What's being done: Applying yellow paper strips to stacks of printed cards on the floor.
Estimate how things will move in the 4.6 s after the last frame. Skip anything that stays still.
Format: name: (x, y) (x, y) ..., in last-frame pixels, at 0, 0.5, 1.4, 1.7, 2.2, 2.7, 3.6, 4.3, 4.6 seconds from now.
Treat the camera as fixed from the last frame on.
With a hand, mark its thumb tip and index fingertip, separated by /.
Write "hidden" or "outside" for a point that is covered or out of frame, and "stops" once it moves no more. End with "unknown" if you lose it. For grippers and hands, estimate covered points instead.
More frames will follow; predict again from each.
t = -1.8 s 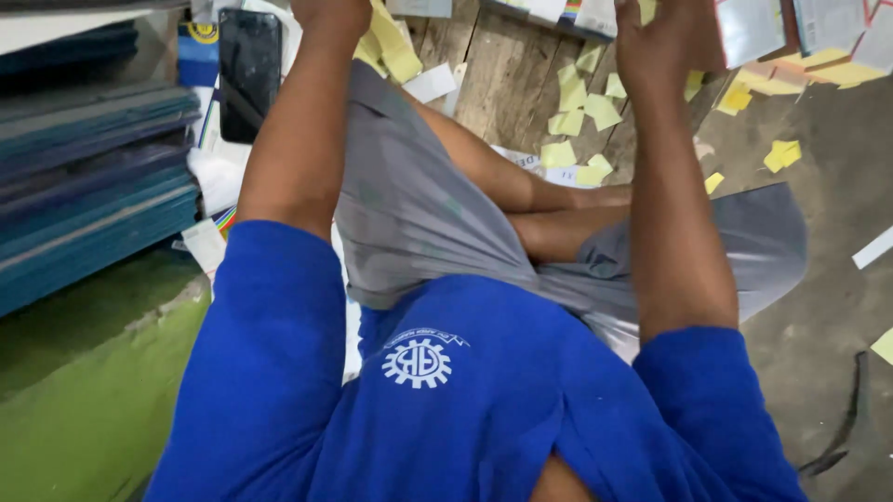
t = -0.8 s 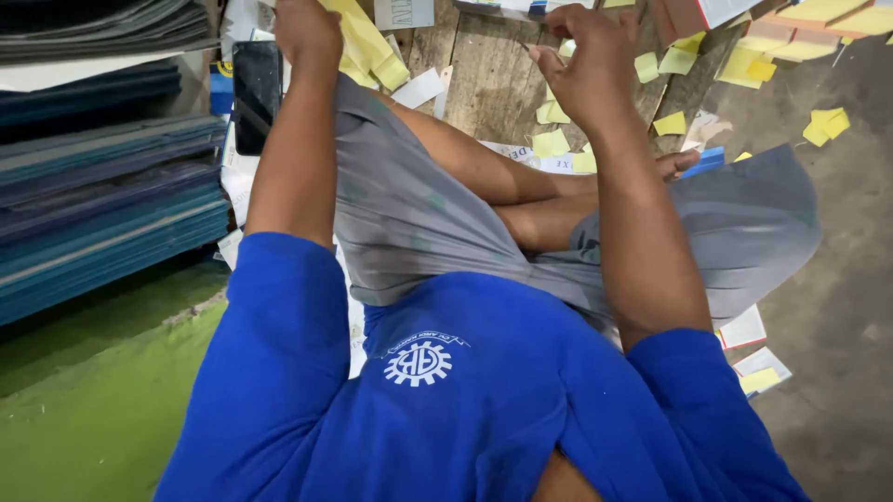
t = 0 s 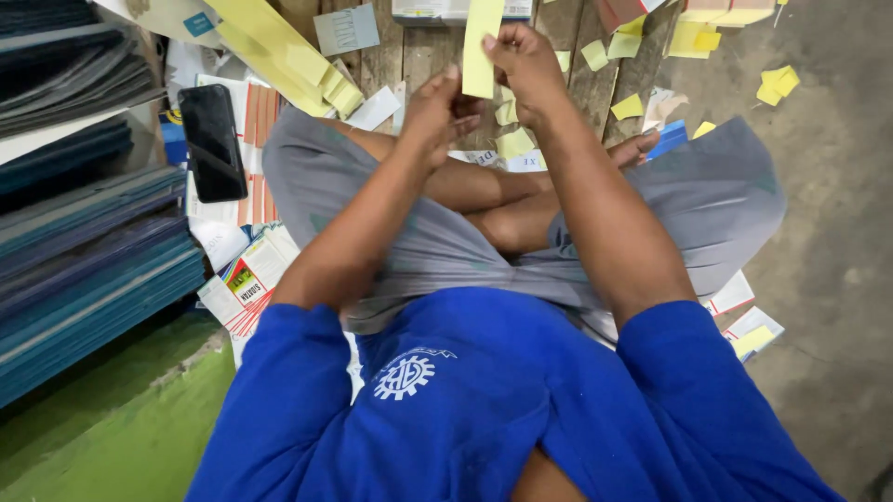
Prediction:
left hand: (462, 73)/(467, 77) (470, 89)/(470, 97) (465, 48)/(466, 53) (470, 49)/(466, 56) (467, 49)/(469, 52) (463, 49)/(466, 53) (470, 58)/(470, 60) (467, 53)/(468, 58) (459, 54)/(456, 65)
right hand: (485, 39)/(492, 44) (487, 38)/(498, 39) (472, 48)/(480, 46) (471, 53)/(475, 47) (479, 49)/(487, 51) (467, 56)/(470, 50) (477, 53)/(488, 58) (479, 50)/(485, 52) (488, 45)/(495, 54)

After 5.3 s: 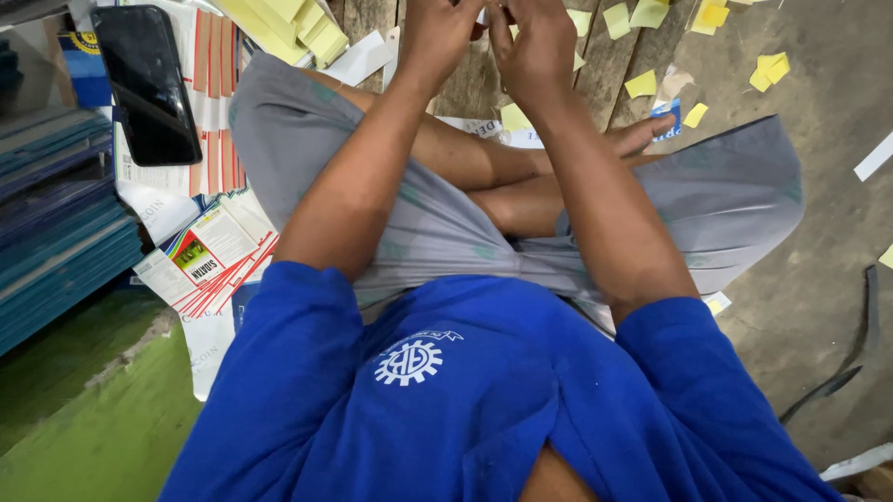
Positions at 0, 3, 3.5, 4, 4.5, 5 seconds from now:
yellow paper strip: (483, 13) outside stops
right hand: (493, 5)/(497, 1) (597, 77)/(588, 78) outside outside outside outside

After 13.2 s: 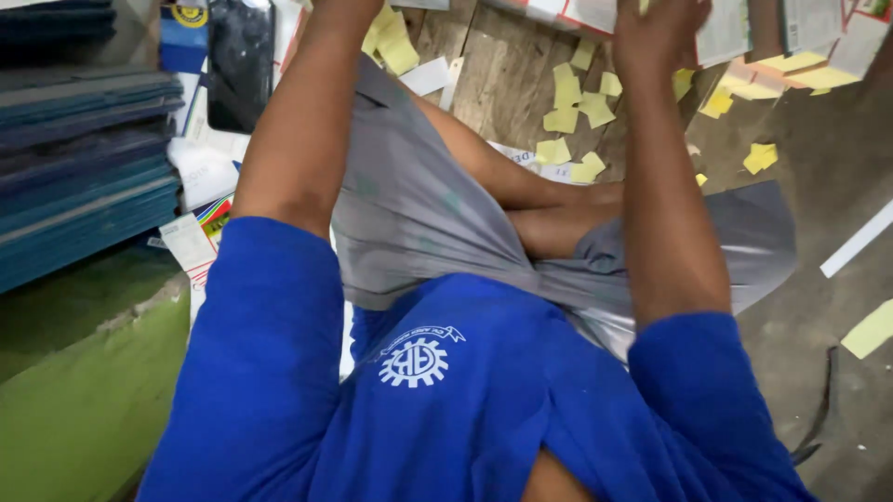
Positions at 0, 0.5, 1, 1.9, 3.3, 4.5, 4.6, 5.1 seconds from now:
yellow paper strip: hidden hidden outside outside outside (551, 29) (552, 29) (560, 34)
right hand: outside (574, 70)/(587, 53) (528, 89)/(542, 55) (594, 38)/(595, 33) (561, 40)/(581, 7) (561, 32)/(578, 24) (559, 33)/(572, 28) (566, 35)/(575, 49)

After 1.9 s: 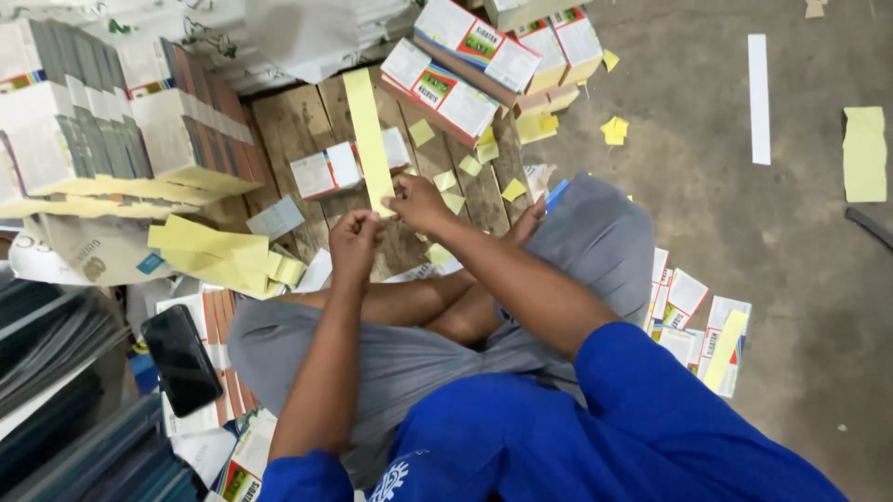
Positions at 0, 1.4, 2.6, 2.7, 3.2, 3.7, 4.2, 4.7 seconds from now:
yellow paper strip: (368, 139) (331, 191) (351, 219) stops
left hand: (373, 214)/(371, 214) (359, 223)/(361, 225) (353, 221)/(357, 224) (352, 222)/(354, 225) (354, 224)/(356, 227) (352, 220)/(351, 220) (348, 226)/(348, 231) (344, 224)/(347, 231)
right hand: (384, 199)/(384, 195) (357, 222)/(350, 201) (355, 218)/(359, 207) (354, 219)/(358, 212) (358, 218)/(369, 220) (352, 218)/(358, 213) (363, 210)/(372, 212) (352, 212)/(361, 216)

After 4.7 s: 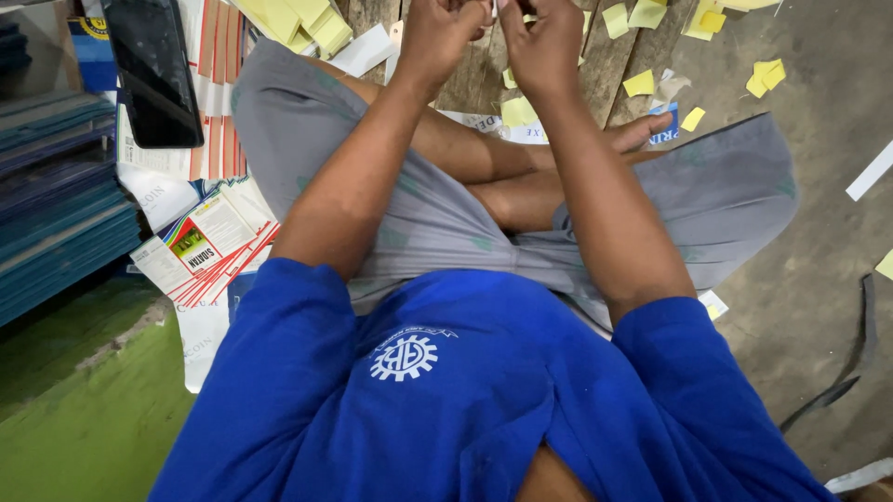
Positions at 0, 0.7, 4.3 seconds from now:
yellow paper strip: (494, 7) (486, 24) outside
left hand: (486, 5)/(482, 18) outside/(474, 18) outside
right hand: outside/(511, 10) (556, 26)/(568, 38) outside

